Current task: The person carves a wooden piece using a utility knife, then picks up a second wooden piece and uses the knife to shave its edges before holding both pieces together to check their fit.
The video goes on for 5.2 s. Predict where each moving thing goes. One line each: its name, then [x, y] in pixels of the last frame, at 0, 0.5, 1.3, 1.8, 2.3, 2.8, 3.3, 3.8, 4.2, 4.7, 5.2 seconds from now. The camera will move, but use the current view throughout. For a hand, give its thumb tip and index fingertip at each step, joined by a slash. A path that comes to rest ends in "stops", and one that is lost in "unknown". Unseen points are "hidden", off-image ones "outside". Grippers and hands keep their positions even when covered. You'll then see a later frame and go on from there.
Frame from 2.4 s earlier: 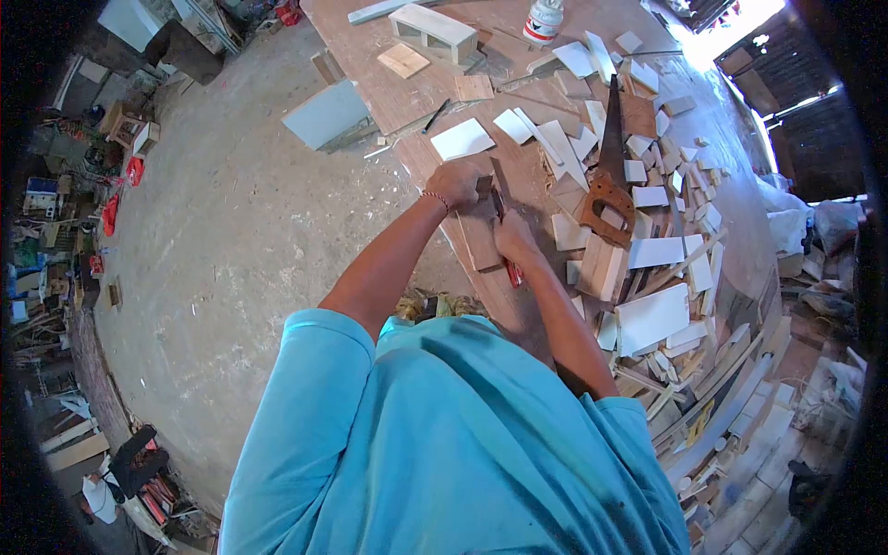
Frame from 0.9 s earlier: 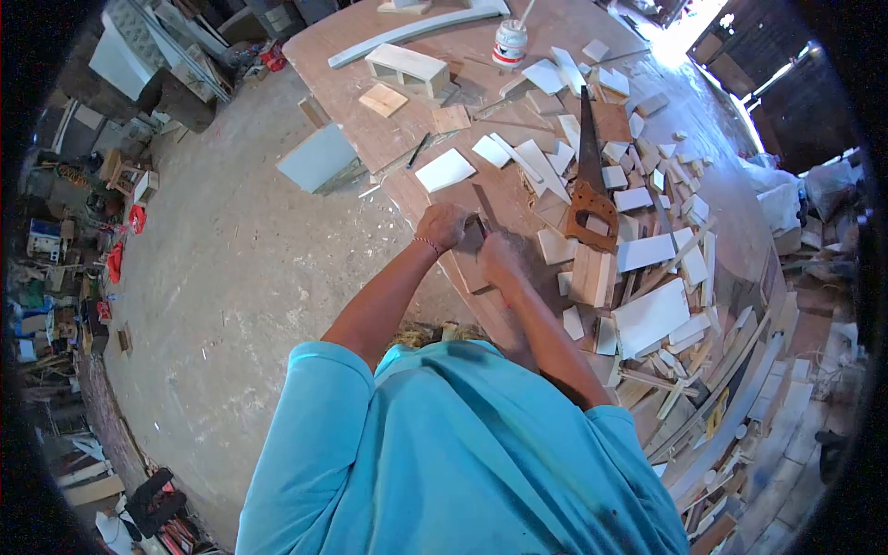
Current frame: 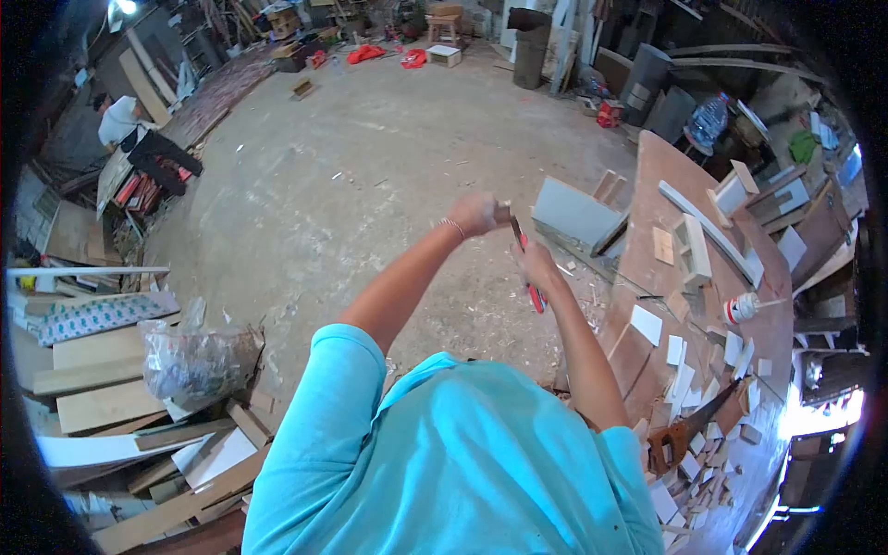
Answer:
red utility knife: [527, 264] [461, 233] [379, 230] [371, 224] [507, 279] [620, 361] [622, 397] [622, 393] stops
small flat wooden piece: [499, 214] [417, 192] [330, 216] [329, 210] [478, 230] [598, 299] [634, 357] stops
left hand: [511, 223]/[490, 219] [417, 195]/[410, 190] [332, 212]/[330, 206] [324, 209]/[328, 196] [479, 231]/[485, 219] [606, 307]/[611, 297] [632, 353]/[635, 345] [631, 352]/[634, 347] [633, 355]/[634, 349] [631, 363]/[635, 361] [635, 358]/[638, 355]
right hand: [515, 246]/[522, 261] [442, 220]/[454, 220] [359, 226]/[375, 224] [357, 223]/[373, 223] [499, 254]/[504, 271] [628, 341]/[619, 351] [628, 388]/[629, 393] [628, 388]/[625, 393] [632, 387]/[625, 391] [610, 389]/[613, 390] [629, 387]/[622, 391]

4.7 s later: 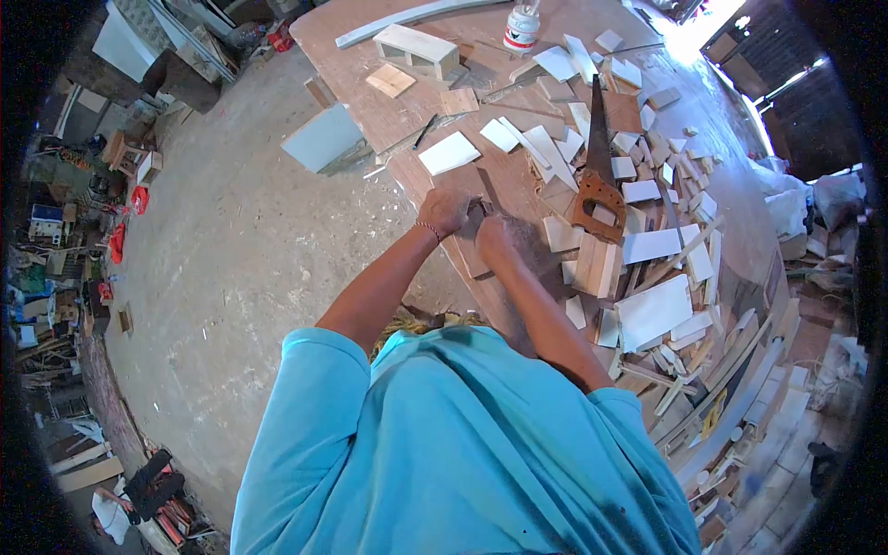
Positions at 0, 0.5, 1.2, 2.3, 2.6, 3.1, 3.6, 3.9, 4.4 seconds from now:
red utility knife: [488, 222] [491, 228] [493, 243] [486, 227] [498, 242] [491, 229] [487, 227] [497, 244] [487, 225]
right hand: [486, 236]/[492, 231] [492, 224]/[494, 229] [493, 223]/[499, 218] [483, 231]/[493, 225] [491, 224]/[492, 225] [493, 226]/[494, 229] [491, 218]/[477, 216] [492, 226]/[493, 229] [490, 230]/[492, 228]

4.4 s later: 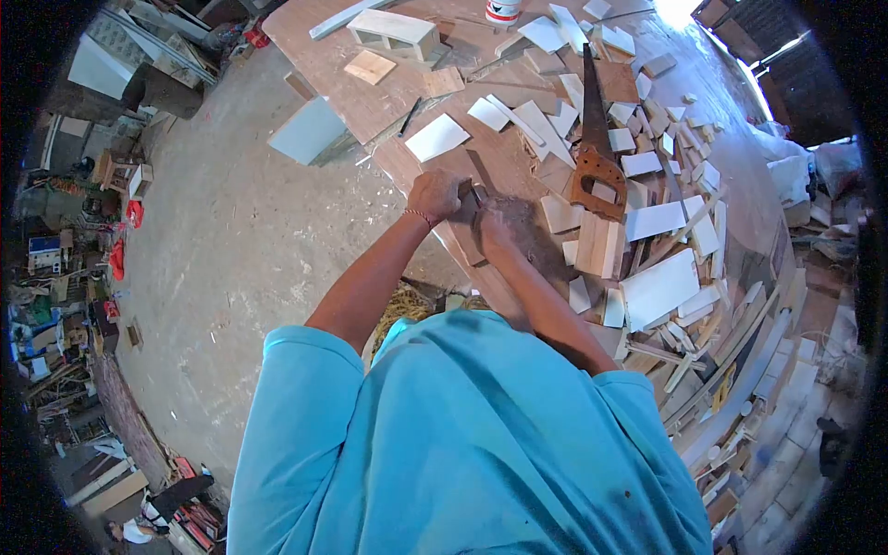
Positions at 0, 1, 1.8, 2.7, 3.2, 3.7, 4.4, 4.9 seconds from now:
red utility knife: [481, 210] [481, 206] [483, 207] [487, 208] [476, 215] [491, 214] [493, 227] [484, 216]
small flat wooden piece: [465, 198] [459, 194] [467, 209] [422, 211] [416, 232] [426, 220] [449, 192] [459, 190]
left hand: [455, 194]/[464, 187] [450, 190]/[452, 180] [459, 197]/[459, 194] [424, 197]/[422, 187] [416, 222]/[418, 208] [407, 228]/[410, 210] [455, 197]/[445, 185] [450, 189]/[454, 174]
right hand: [485, 214]/[487, 212] [480, 199]/[473, 205] [482, 201]/[473, 197] [472, 191]/[476, 203] [454, 206]/[462, 213] [474, 202]/[478, 202] [485, 219]/[496, 223] [480, 217]/[485, 218]

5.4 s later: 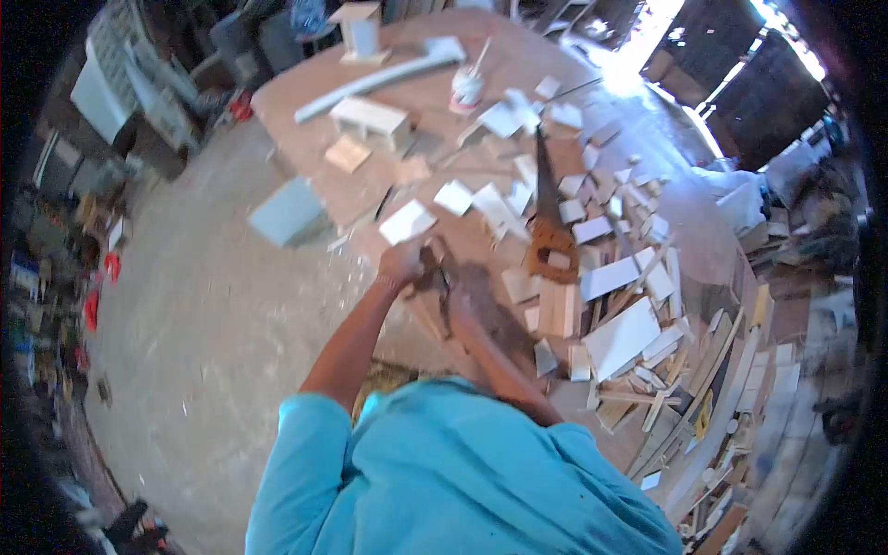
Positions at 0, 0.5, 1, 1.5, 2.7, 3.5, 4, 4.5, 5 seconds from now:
red utility knife: [448, 284] [449, 290] [459, 282] [446, 309] [463, 291] stops
small flat wooden piece: [429, 265] [429, 265] [390, 287] [388, 290] [439, 272] [440, 266] stops
left hand: [425, 261]/[432, 232] [421, 262]/[428, 244] [390, 280]/[383, 268] [385, 278]/[381, 272] [435, 267]/[434, 259] [436, 270]/[430, 261] [436, 262]/[433, 251] stops
right hand: [454, 280]/[462, 269] [455, 289]/[449, 296] [451, 287]/[464, 281] [445, 313]/[450, 302] [459, 292]/[468, 292] [454, 286]/[464, 286] [452, 275]/[457, 278] [452, 275]/[460, 280] [446, 280]/[459, 284]

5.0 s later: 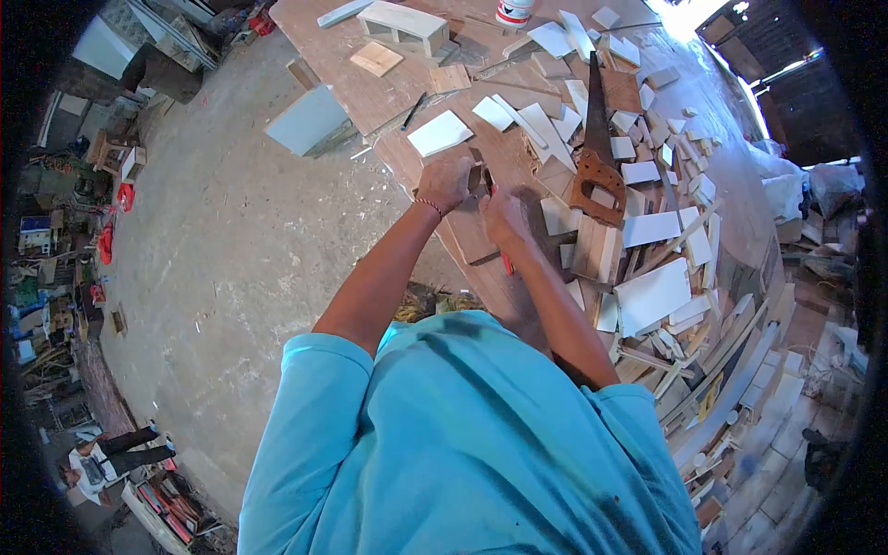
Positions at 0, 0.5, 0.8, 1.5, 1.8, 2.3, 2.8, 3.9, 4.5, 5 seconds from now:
small flat wooden piece: [475, 182] [475, 184] [477, 186] [478, 193] [478, 192] [476, 200] [476, 185] [476, 188] [477, 188] [479, 198]
left hand: [465, 181]/[465, 170] [471, 181]/[471, 173] [471, 179]/[470, 174] [475, 190]/[472, 183] [476, 184]/[472, 180] [473, 191]/[470, 188] [470, 184]/[468, 174] [475, 190]/[470, 179] [473, 184]/[468, 177] [476, 193]/[474, 183]

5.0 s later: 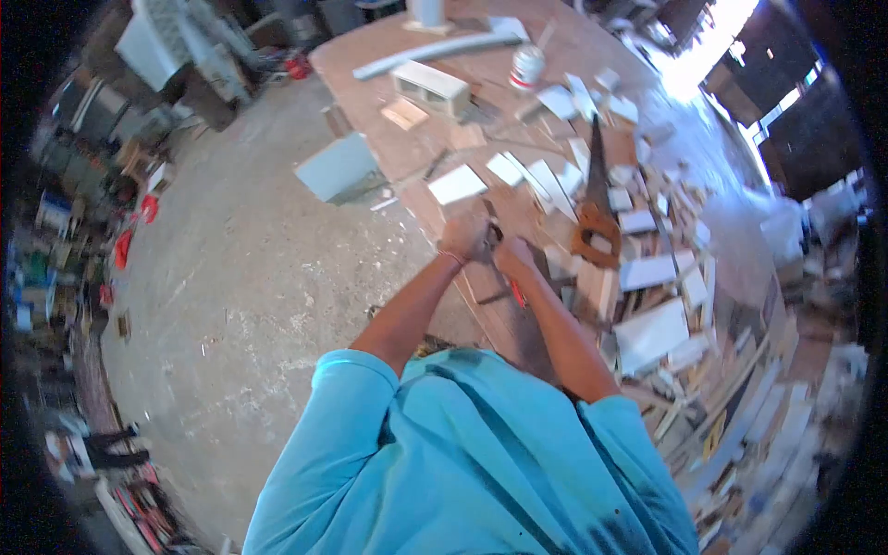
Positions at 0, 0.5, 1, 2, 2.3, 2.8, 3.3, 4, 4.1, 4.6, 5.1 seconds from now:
red utility knife: [508, 266] [418, 268] [325, 270] [390, 299] [452, 271] [496, 275] [504, 264] [497, 267] [508, 275] stops
small flat wooden piece: [488, 240] [369, 255] [293, 304] [362, 313] [394, 285] [453, 242] [479, 239] [484, 245] [483, 240] stops
left hand: [486, 235]/[485, 226] [375, 256]/[362, 259] [292, 297]/[286, 288] [372, 294]/[367, 286] [405, 269]/[401, 260] [451, 247]/[445, 232] [472, 235]/[474, 224] [482, 236]/[482, 227] [476, 237]/[475, 230] stops
right hand: [497, 248]/[501, 250] [395, 255]/[405, 264] [295, 266]/[312, 261] [367, 288]/[377, 287] [432, 258]/[445, 260] [486, 261]/[497, 268] [502, 258]/[507, 262] [504, 260]/[509, 257] [499, 264]/[504, 269] [497, 255]/[506, 262] [496, 256]/[504, 258]

